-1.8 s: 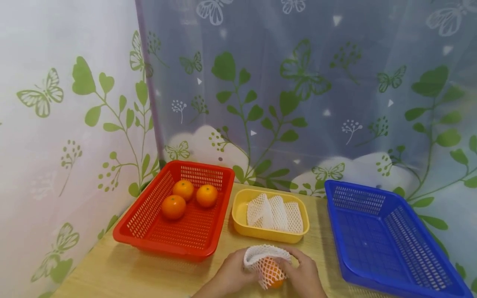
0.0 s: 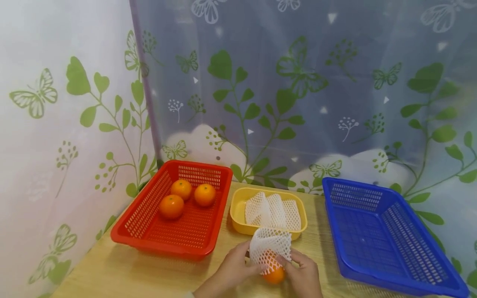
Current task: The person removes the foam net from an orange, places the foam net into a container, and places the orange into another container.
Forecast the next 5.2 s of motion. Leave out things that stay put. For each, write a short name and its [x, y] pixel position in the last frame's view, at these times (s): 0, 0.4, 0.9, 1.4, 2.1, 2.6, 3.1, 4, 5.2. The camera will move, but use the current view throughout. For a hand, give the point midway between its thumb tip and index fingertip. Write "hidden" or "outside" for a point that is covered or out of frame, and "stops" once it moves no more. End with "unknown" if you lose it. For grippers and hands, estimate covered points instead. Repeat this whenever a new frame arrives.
orange: [272, 269] [270, 267] [271, 267] [269, 266] [267, 271] [265, 271] stops
white foam net: [270, 248] [269, 242] [272, 236] [273, 233] [276, 233] [274, 227] [269, 207] [261, 198] [256, 203]
left hand: [265, 250] [263, 250] [262, 248] [261, 241] [272, 248] [269, 250] [265, 256] [267, 260] [265, 260]
right hand: [275, 247] [275, 243] [276, 241] [272, 246] [273, 245] [276, 235] [276, 226] [266, 209] [263, 205]

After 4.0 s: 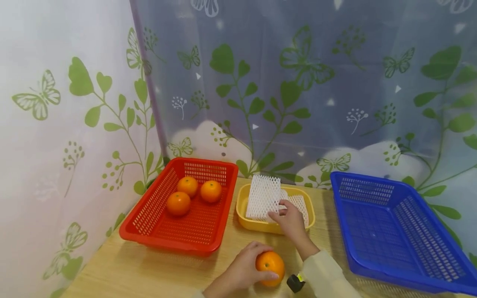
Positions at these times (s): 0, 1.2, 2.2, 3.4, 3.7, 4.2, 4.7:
orange: [270, 268] [268, 267] [261, 275] [237, 262] [212, 198] [203, 173] [204, 185]
left hand: [274, 257] [272, 257] [262, 269] [238, 251] [220, 194] [208, 163] [210, 177]
right hand: [272, 205] [269, 201] [245, 187] [227, 201] stops

